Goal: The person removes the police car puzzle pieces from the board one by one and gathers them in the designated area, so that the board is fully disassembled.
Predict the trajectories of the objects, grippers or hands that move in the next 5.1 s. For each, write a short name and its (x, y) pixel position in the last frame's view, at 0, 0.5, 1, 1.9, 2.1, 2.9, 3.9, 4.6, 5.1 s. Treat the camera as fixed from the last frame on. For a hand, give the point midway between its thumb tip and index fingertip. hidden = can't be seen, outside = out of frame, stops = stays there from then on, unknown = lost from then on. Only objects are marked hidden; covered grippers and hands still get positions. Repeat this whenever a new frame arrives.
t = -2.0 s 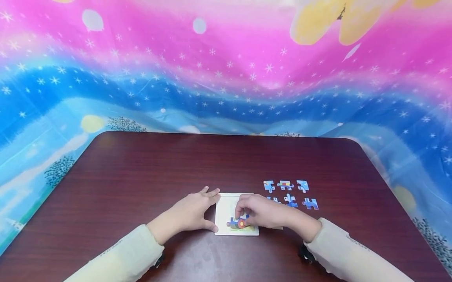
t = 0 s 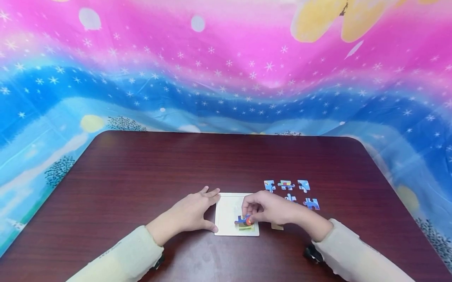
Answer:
blue and yellow puzzle edge piece with red light: (244, 222) (253, 220) (270, 213) (299, 213) (301, 217) (299, 224) stops
right hand: (249, 221) (260, 219) (275, 211) (305, 209) (307, 214) (305, 216) (264, 211) (251, 219) (252, 218)

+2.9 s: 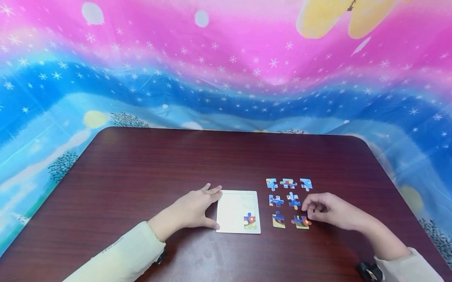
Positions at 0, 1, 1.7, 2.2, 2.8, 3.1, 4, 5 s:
blue and yellow puzzle corner piece with red light: (250, 222) (250, 222) (251, 222) (251, 222) (251, 222) (251, 222) (262, 216) (294, 207)
right hand: (307, 215) (266, 209) (253, 217) (254, 216) (254, 219) (253, 219) (265, 211) (297, 201)

